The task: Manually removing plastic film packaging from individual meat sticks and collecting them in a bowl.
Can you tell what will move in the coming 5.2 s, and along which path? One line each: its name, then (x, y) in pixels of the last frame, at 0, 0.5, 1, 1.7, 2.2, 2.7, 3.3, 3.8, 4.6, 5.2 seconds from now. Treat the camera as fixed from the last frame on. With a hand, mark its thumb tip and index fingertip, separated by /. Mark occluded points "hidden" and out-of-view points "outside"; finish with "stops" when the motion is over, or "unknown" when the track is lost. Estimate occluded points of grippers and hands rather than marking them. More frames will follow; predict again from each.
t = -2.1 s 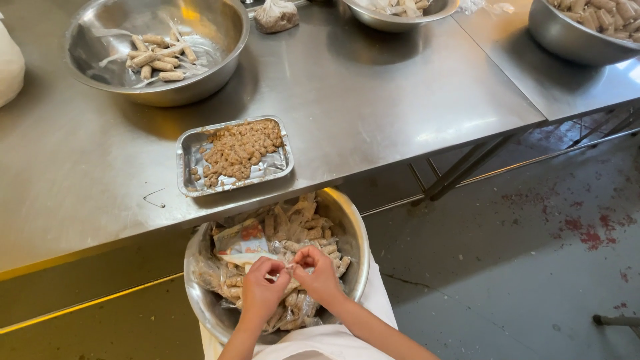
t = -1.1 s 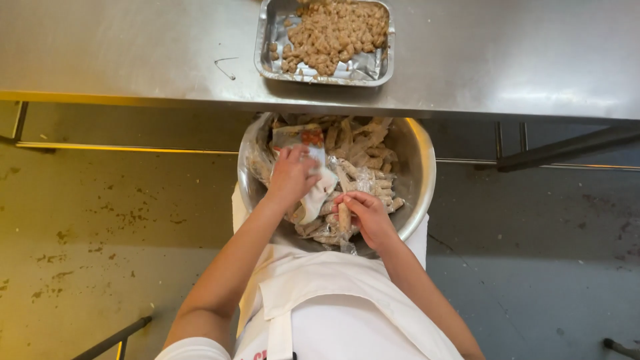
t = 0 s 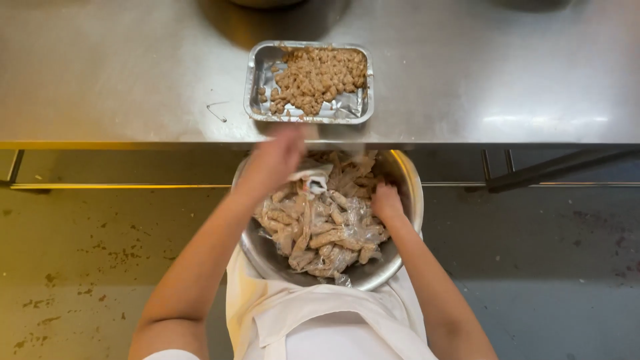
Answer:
film-wrapped meat stick: hidden (369, 194) (337, 232) (344, 217) (376, 198) (318, 189) (319, 207) (326, 189) (332, 203) (324, 223)
left hand: (304, 157)/(306, 145) (371, 198)/(372, 199) (323, 165)/(326, 184) (338, 226)/(337, 217) (262, 132)/(277, 103) (325, 202)/(332, 209) (228, 136)/(215, 114) (308, 178)/(324, 175) (329, 203)/(329, 204) (325, 222)/(324, 217)
right hand: (372, 195)/(381, 187) (392, 176)/(379, 167) (341, 218)/(334, 223) (343, 228)/(340, 229) (383, 206)/(374, 213) (337, 178)/(331, 181) (337, 199)/(332, 197) (336, 185)/(335, 184) (336, 202)/(336, 201) (326, 223)/(329, 220)

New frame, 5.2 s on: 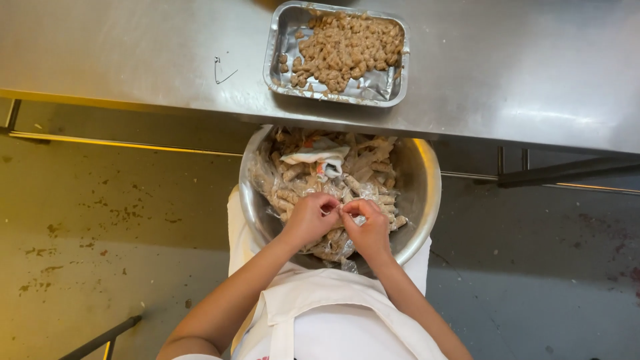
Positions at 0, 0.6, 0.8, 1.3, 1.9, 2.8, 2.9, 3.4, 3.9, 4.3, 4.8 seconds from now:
white cloth with orange print: (318, 159) (318, 159) (312, 159) (331, 201) (331, 162) (310, 168) stops
film-wrapped meat stick: (339, 213) (354, 197) (355, 213) (336, 209) hidden hidden hidden hidden hidden hidden hidden
film-wrapped meat stick: hidden hidden hidden hidden hidden (355, 218) (354, 218) (353, 188) (360, 200) (362, 200) (391, 199)
left hand: (340, 212)/(339, 206) (356, 190)/(354, 192) (339, 172)/(345, 159) (328, 188)/(328, 191) (319, 155)/(331, 151) (341, 138)/(345, 157) (338, 137)/(342, 157) (352, 184)/(354, 189) (357, 199)/(371, 188) (351, 201)/(352, 193) (272, 129)/(291, 92)
right hand: (340, 213)/(345, 211) (353, 200)/(351, 196) (356, 195)/(348, 195) (335, 205)/(329, 203) (374, 166)/(375, 154) (361, 195)/(353, 201) (358, 200)/(349, 205) (347, 203)/(340, 195) (355, 193)/(349, 201) (368, 204)/(364, 209) (392, 204)/(385, 207)

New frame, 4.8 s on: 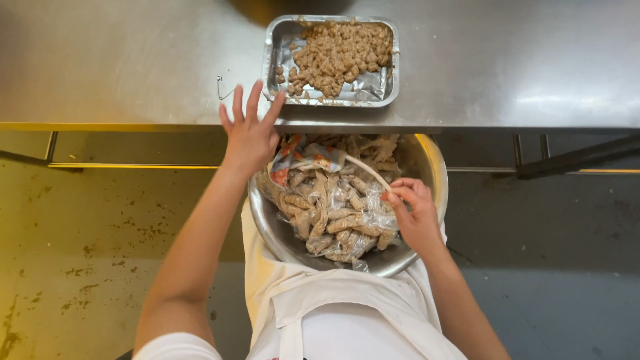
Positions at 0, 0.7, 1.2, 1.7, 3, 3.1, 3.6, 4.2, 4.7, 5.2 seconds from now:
white cloth with orange print: (303, 159) (303, 159) (303, 159) (303, 159) (330, 178) (328, 177) (319, 173) (294, 160) stops
film-wrapped meat stick: (388, 190) (367, 190) (348, 210) (349, 206) (338, 206) (339, 200) (324, 199) hidden hidden hidden
film-wrapped meat stick: hidden hidden hidden hidden hidden hidden hidden hidden (354, 147) (349, 211)
left hand: (268, 132)/(283, 95) (361, 189)/(361, 174) (342, 184)/(348, 189) (343, 203)/(344, 203) (337, 202)/(336, 183) (328, 187)/(329, 184) (313, 181)/(309, 173) (309, 117)/(296, 70) (358, 157)/(363, 148) (327, 140)/(335, 147)
right hand: (389, 195)/(384, 199) (382, 174)/(375, 178) (360, 193)/(358, 191) (351, 204)/(349, 202) (336, 195)/(331, 195) (334, 201)/(330, 200) (324, 202)/(319, 204) (369, 158)/(370, 154) (360, 153)/(351, 160) (352, 194)/(344, 199)

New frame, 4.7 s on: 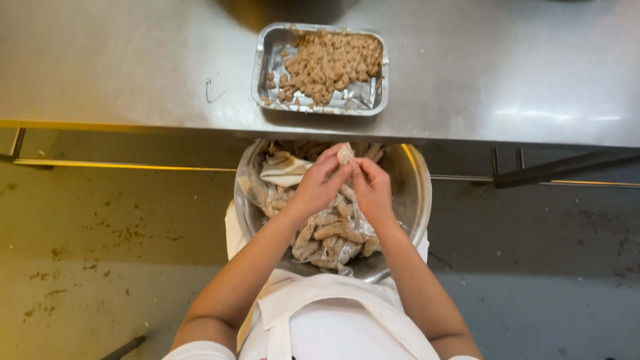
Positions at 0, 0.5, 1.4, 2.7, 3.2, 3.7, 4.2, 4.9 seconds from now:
white cloth with orange print: (285, 171) (285, 171) (285, 171) (285, 171) (285, 171) (285, 171) (309, 175) (310, 189)
film-wrapped meat stick: (346, 157) (341, 220) (351, 210) (333, 210) (337, 212) (333, 218) (340, 219) (324, 201)
left hand: (350, 167)/(354, 159) (320, 150)/(328, 157) (343, 210)/(342, 206) (334, 189)/(339, 196) (334, 215)/(334, 212) (332, 211)/(330, 206) (297, 175)/(303, 171) (293, 180)/(291, 158)
right hand: (352, 164)/(343, 169) (343, 204)/(335, 209) (348, 211)/(347, 214) (340, 202)/(342, 198) (341, 211)/(337, 204) (337, 210)/(336, 199) (341, 203)/(333, 205) (332, 202)/(326, 204)

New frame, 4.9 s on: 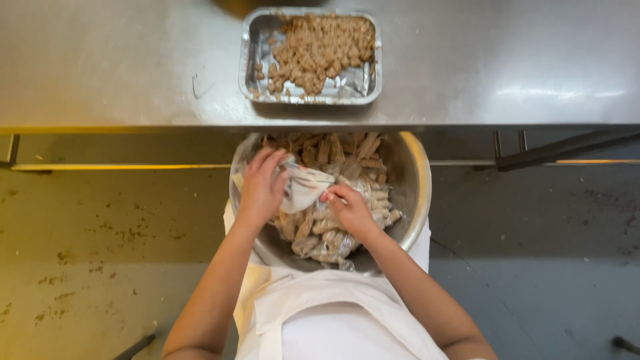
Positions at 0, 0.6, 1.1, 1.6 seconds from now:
white cloth with orange print: (302, 185) (270, 178) stops
film-wrapped meat stick: hidden (364, 146) (345, 213) (336, 189)
left hand: (286, 176)/(283, 153) (315, 125)/(317, 107) (328, 139)/(336, 153) (339, 187)/(347, 179)
right hand: (328, 196)/(321, 198) (363, 153)/(365, 148) (346, 183)/(340, 192) (342, 195)/(339, 210)

